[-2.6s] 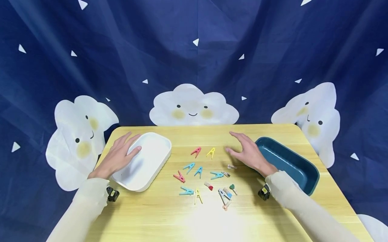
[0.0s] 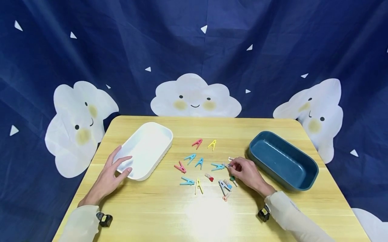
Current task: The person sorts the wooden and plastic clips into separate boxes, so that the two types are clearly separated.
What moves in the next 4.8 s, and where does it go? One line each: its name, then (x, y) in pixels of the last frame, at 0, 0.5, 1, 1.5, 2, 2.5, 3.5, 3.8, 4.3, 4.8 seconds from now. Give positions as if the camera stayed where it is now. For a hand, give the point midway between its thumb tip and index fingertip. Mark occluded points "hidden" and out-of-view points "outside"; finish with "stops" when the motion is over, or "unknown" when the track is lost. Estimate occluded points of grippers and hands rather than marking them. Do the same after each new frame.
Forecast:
wooden clip with blue decoration: (226, 165) (220, 159) (207, 153) (189, 148) (174, 145) (164, 144) (150, 146) (149, 147) (153, 154) (153, 154)
right hand: (229, 169) (223, 163) (210, 156) (191, 151) (176, 147) (166, 146) (152, 148) (150, 148) (149, 148) (167, 144)

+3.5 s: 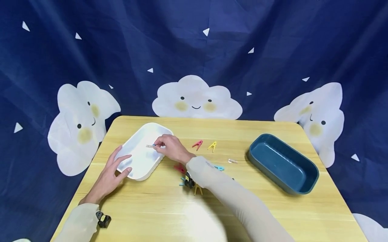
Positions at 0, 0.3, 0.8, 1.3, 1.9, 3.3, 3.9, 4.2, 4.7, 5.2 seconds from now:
wooden clip with blue decoration: (151, 146) (150, 148) (154, 155) stops
wooden clip with white decoration: (232, 161) (232, 161) (232, 161) (232, 161) (232, 161) (232, 161) (232, 162) (229, 162) (220, 158) (203, 153)
right hand: (152, 148) (151, 149) (149, 148) (168, 145) (196, 144) (233, 165) (234, 164) (231, 164) (221, 160) (204, 154)

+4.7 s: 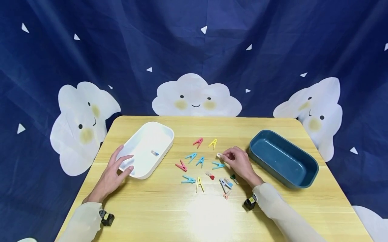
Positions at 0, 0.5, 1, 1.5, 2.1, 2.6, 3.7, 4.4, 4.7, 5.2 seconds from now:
wooden clip with white decoration: (221, 155) (203, 150) (188, 145) (173, 143) (161, 142) (154, 142) (147, 154) (150, 157) stops
right hand: (221, 157) (204, 152) (188, 147) (174, 144) (161, 143) (154, 144) (145, 154) (151, 151) (160, 151) (176, 152)

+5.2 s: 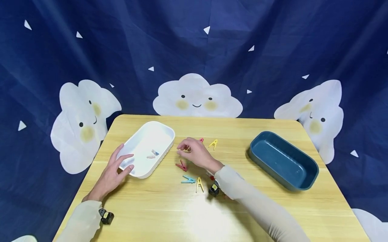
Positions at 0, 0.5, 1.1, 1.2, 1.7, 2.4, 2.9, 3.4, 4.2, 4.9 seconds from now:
wooden clip with red heart: (211, 177) (211, 177) (211, 177) (211, 177) (211, 177) (211, 176) (211, 177) (209, 171) (193, 157) (176, 147)
right hand: (176, 152) (190, 156) (203, 166) (204, 168) (210, 176) (212, 181) (213, 180) (212, 174) (196, 159) (179, 150)

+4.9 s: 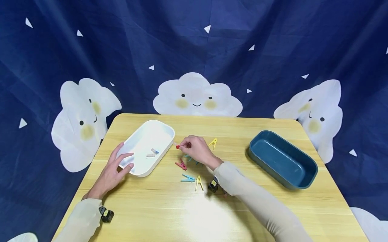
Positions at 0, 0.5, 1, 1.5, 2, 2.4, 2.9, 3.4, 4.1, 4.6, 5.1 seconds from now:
wooden clip with red heart: (176, 146) (166, 140) (159, 138) (155, 139) (154, 140) (154, 141) (159, 148) stops
right hand: (179, 149) (168, 144) (163, 141) (158, 142) (157, 143) (156, 143) (157, 143) (162, 142) (174, 145) (186, 149) (202, 154)

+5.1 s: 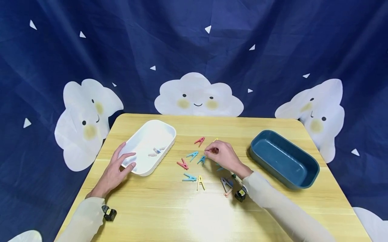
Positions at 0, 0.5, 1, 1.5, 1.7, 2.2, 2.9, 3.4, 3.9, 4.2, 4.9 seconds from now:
wooden clip with green heart: (234, 176) (234, 176) (234, 176) (234, 176) (234, 176) (233, 177) (230, 169) (219, 159) (208, 152) (203, 148) (185, 142)
right hand: (203, 153) (215, 160) (228, 167) (234, 177) (236, 180) (237, 182) (235, 173) (222, 163) (210, 156) (205, 152) (188, 145)

